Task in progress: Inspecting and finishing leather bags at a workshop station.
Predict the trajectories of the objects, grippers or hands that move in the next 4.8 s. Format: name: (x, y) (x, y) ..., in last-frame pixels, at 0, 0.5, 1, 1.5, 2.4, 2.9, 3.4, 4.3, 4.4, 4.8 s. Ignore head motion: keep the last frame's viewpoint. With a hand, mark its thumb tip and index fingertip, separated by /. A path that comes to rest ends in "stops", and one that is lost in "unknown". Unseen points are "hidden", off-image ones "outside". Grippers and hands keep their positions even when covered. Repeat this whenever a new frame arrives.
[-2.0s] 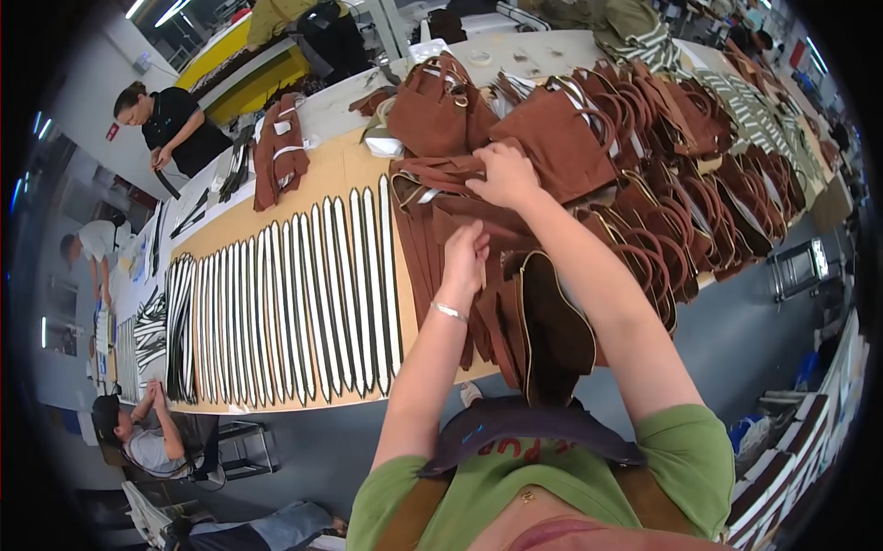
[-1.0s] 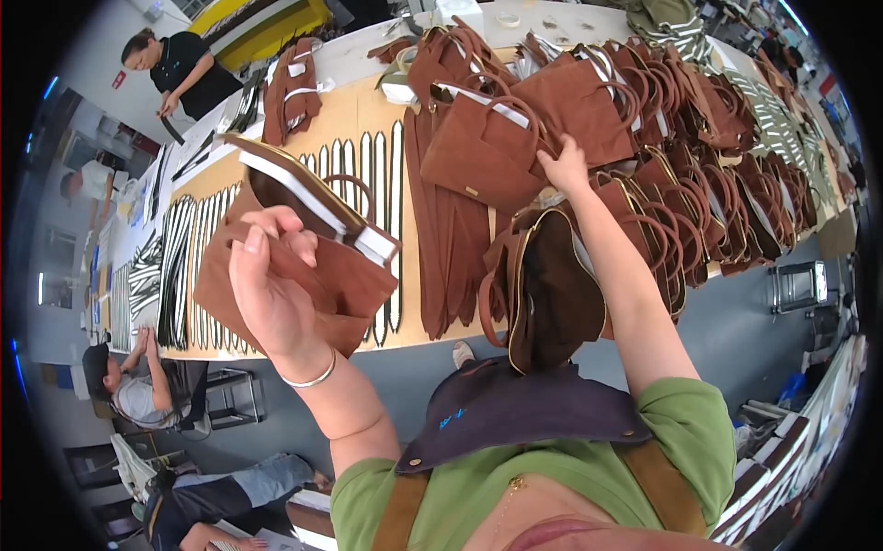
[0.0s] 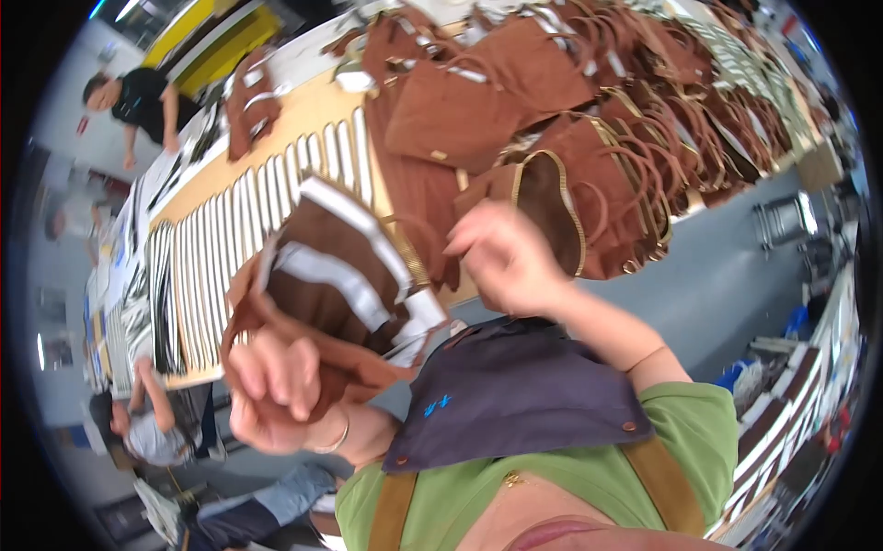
brown suede handbag with loose white-backed lining: (335, 303) (339, 279) (446, 254) (448, 250) (456, 250) (464, 246) (471, 247) (469, 261) stops
open brown handbag with dark lining and gold zipper: (531, 214) (532, 219) (557, 204) (569, 250) stops
left hand: (236, 405)/(252, 393) (212, 373)/(238, 360) (303, 266)/(316, 278) (356, 247)/(379, 260) (469, 260)/(467, 252) (488, 252)/(477, 251) (510, 317)/(510, 299) (485, 278)/(472, 271) (488, 277)/(474, 271) (489, 265)/(476, 267)
right hand: (475, 251)/(462, 247) (511, 241)/(512, 233) (523, 211)/(509, 220) (498, 215)/(490, 191) (498, 235)/(477, 218) (501, 226)/(481, 215) (533, 298)/(514, 286) (519, 232)/(504, 225) (510, 228)/(496, 228) (498, 227)/(492, 225)

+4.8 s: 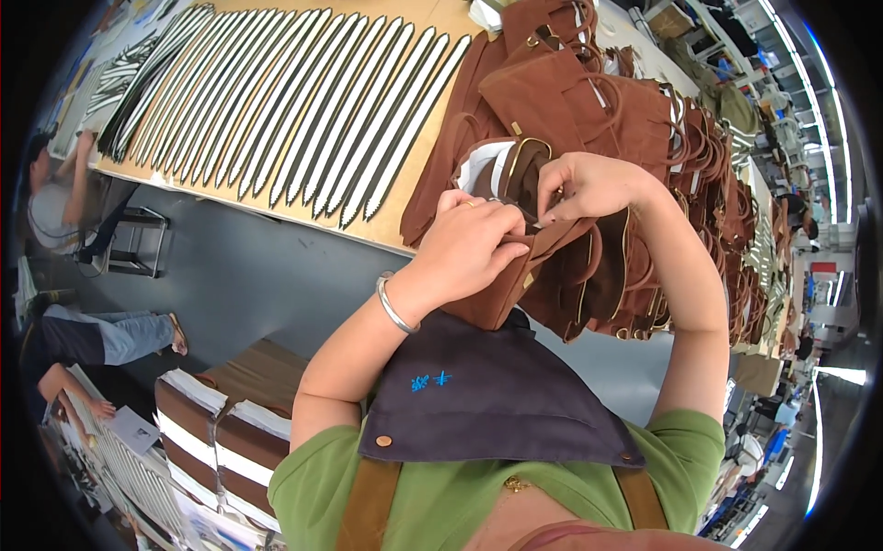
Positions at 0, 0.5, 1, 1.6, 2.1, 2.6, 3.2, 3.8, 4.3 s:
right hand: (549, 223)/(541, 217) (558, 236)/(546, 233) (558, 232)/(540, 230) (558, 235)/(541, 234) (560, 236)/(541, 235) (550, 252)/(540, 237) stops

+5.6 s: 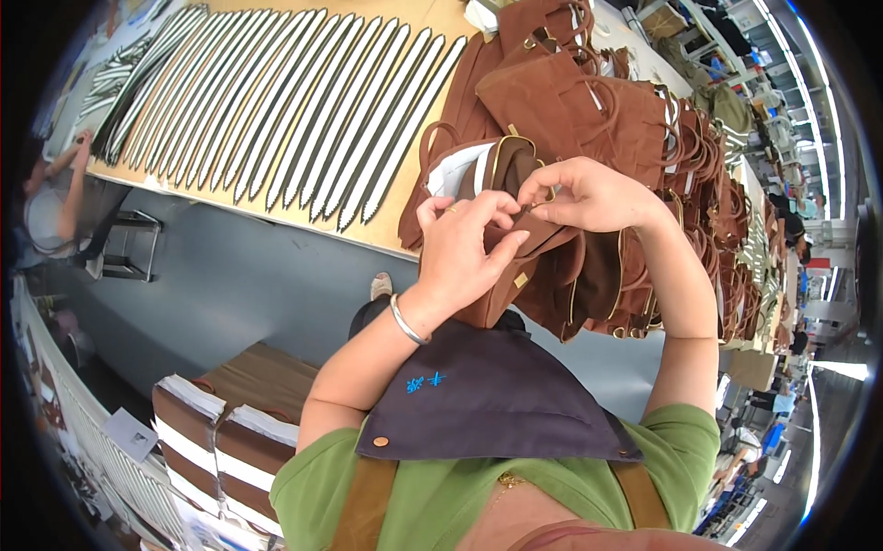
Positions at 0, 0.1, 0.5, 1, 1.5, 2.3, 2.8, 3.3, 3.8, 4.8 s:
brown suede handbag with loose white-backed lining: (494, 231) (495, 229) (495, 226) (496, 226) (493, 228) (497, 236) (496, 236) (487, 242) (515, 244) (537, 253)
left hand: (521, 237)/(511, 217) (518, 236)/(512, 219) (517, 232)/(508, 229) (515, 229)/(503, 232) (521, 230)/(508, 234) (529, 251)/(519, 244) (530, 252)/(521, 248) (451, 217)/(480, 200) (468, 246)/(466, 240) (513, 200)/(530, 177)
right hand: (540, 213)/(522, 206) (537, 218)/(524, 210) (531, 220)/(526, 211) (535, 221)/(526, 215) (541, 228)/(534, 221) (539, 231)/(544, 225) (540, 229)/(545, 224) (537, 242)/(539, 232) (580, 245)/(577, 234) (528, 224)/(528, 225)

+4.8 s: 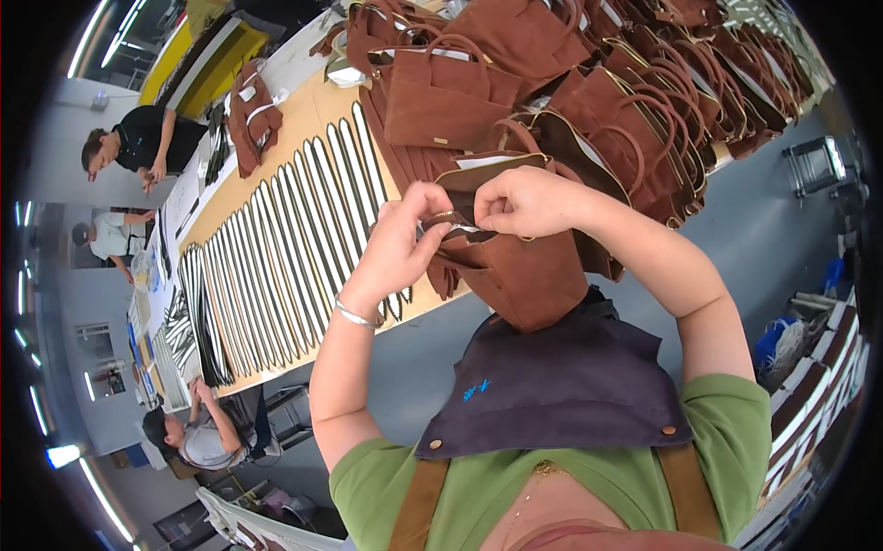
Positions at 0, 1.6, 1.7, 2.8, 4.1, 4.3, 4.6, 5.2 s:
brown suede handbag with loose white-backed lining: (510, 244) (522, 257) (522, 259) (521, 248) stops
left hand: (448, 229)/(441, 202) (471, 271)/(463, 246) (468, 273)/(463, 247) (483, 255)/(482, 244) (487, 259)/(475, 245) (488, 257)/(474, 245) (490, 260)/(476, 247) (494, 268)/(480, 256)
right hand: (485, 227)/(492, 223) (505, 249)/(487, 221) (505, 251)/(488, 221) (524, 237)/(516, 233) (527, 246)/(517, 249) (531, 245)/(518, 248) (526, 256)/(520, 256) (520, 270)/(524, 261)

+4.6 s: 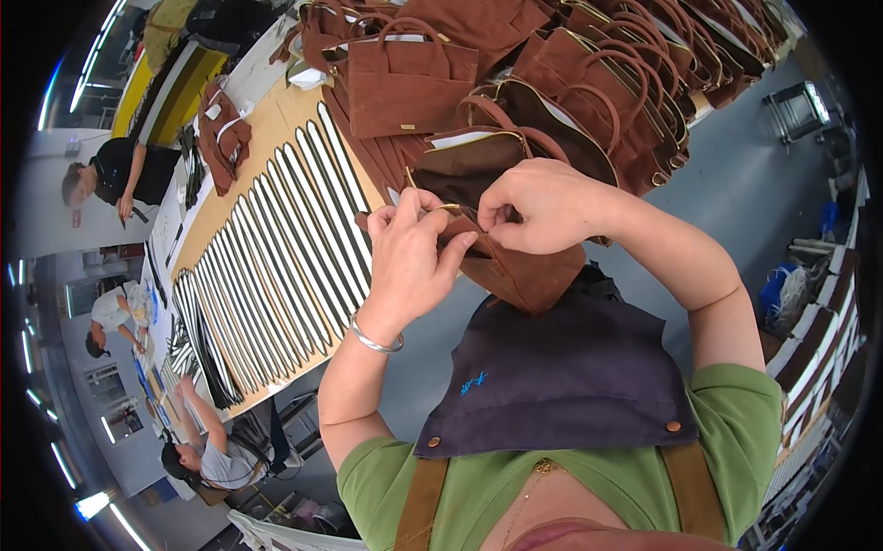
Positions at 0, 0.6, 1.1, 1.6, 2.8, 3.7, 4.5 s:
left hand: (468, 241)/(452, 230) (473, 249)/(457, 238) (463, 234)/(455, 228) (471, 219)/(460, 219) (477, 219)/(458, 224) (474, 225)/(468, 219) (467, 228)/(465, 223)
right hand: (505, 232)/(500, 233) (500, 248)/(504, 237) (505, 236)/(505, 230) (502, 215)/(492, 212) (505, 219)/(493, 215) (499, 223)/(497, 219) (493, 247)/(501, 232)

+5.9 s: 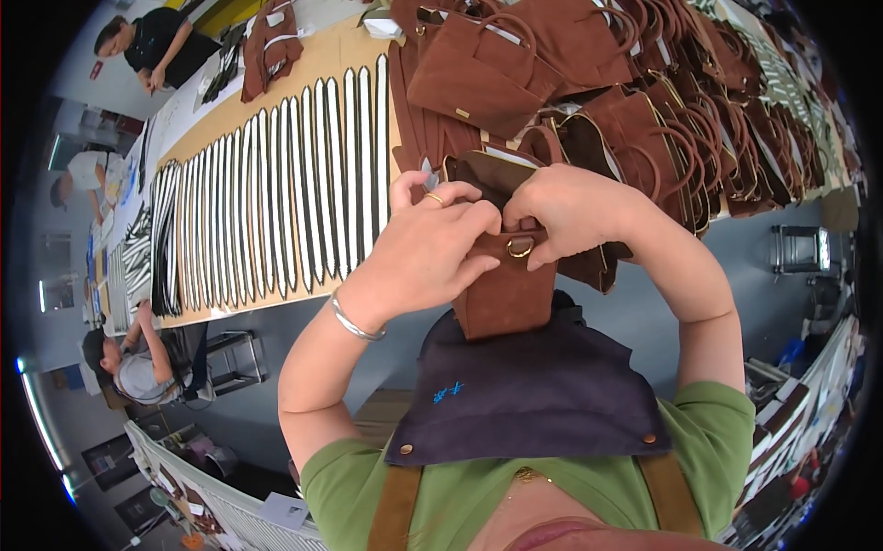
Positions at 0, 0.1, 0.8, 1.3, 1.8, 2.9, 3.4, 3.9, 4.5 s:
brown suede handbag with loose white-backed lining: (499, 242) (499, 246) (496, 248) (489, 242) (482, 240) (433, 212) (489, 220) (505, 238) (511, 234)
left hand: (483, 254)/(485, 231) (489, 255)/(488, 233) (489, 259)/(487, 257) (455, 240)/(454, 238) (446, 249)/(449, 243) (398, 239)/(363, 196) (451, 240)/(445, 219) (499, 290)/(497, 262) (467, 286)/(473, 283)
right hand: (540, 261)/(530, 233) (545, 264)/(533, 237) (527, 257)/(521, 252) (538, 239)/(527, 223) (545, 211)/(526, 182) (521, 149)/(514, 150) (529, 191)/(511, 189) (529, 225)/(529, 222) (565, 290)/(525, 281)

